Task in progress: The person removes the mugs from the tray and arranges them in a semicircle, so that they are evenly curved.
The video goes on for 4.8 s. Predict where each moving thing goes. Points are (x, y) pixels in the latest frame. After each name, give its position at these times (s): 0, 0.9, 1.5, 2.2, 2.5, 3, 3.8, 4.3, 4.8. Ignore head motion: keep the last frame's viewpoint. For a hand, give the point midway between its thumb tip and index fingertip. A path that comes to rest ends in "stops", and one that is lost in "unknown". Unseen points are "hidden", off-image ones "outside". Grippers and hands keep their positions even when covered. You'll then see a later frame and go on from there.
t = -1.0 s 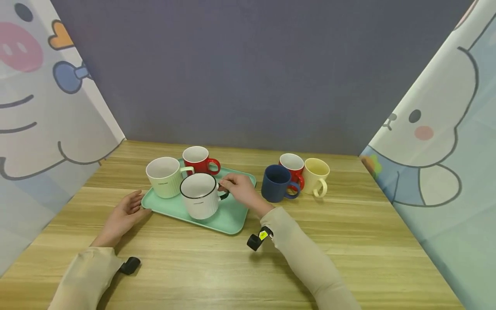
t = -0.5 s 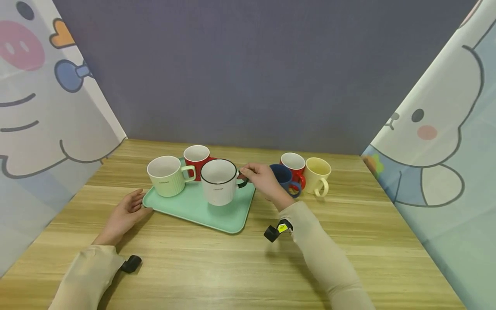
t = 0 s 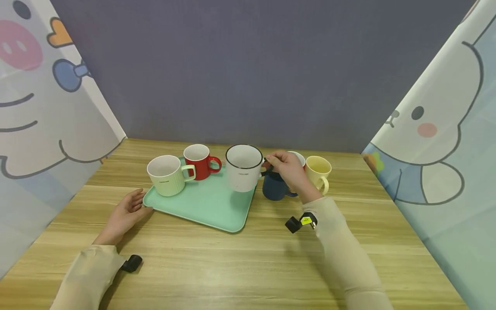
white mug with black rim: (244, 168) (301, 157) (333, 163) (358, 172) (358, 178) (349, 185) (341, 188) stops
right hand: (264, 159) (328, 153) (364, 159) (389, 174) (387, 181) (375, 189) (363, 196) (361, 200) (370, 189)

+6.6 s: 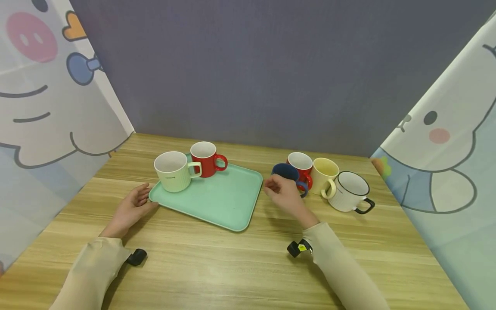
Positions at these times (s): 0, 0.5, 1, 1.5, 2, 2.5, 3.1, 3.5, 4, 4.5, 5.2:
large pale green mug: (173, 171) (173, 171) (173, 171) (173, 171) (171, 173) (168, 176) (170, 179) (177, 182) (192, 180) (213, 175) (247, 166)
right hand: (264, 189) (240, 187) (217, 181) (200, 172) (192, 173) (177, 180) (180, 181) (190, 182) (207, 182) (229, 178) (266, 172)

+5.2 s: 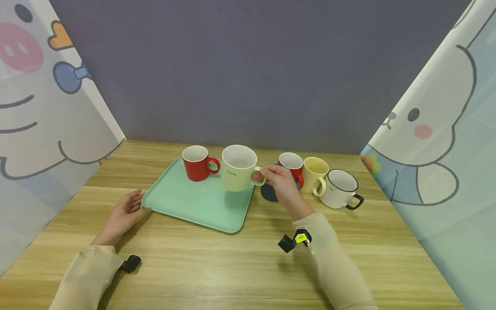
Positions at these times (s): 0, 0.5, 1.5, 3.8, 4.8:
large pale green mug: (239, 168) (268, 160) (325, 175) (353, 215) (353, 214)
right hand: (257, 173) (290, 168) (356, 187) (384, 230) (364, 197)

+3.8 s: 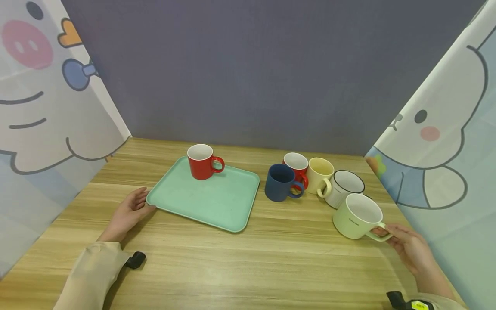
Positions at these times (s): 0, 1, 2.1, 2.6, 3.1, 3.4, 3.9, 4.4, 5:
right hand: (390, 232) (370, 199) (270, 203) (246, 197) (232, 182) (227, 176) (219, 165) (214, 161) (211, 165)

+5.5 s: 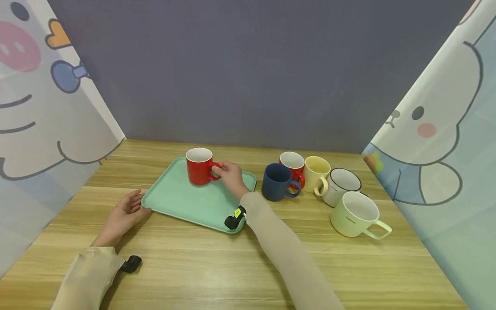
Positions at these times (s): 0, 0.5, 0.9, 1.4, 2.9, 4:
red mug with white interior: (199, 166) (207, 169) (214, 175) (227, 185) (307, 222) hidden
right hand: (209, 169) (220, 172) (228, 179) (245, 189) (333, 233) unknown

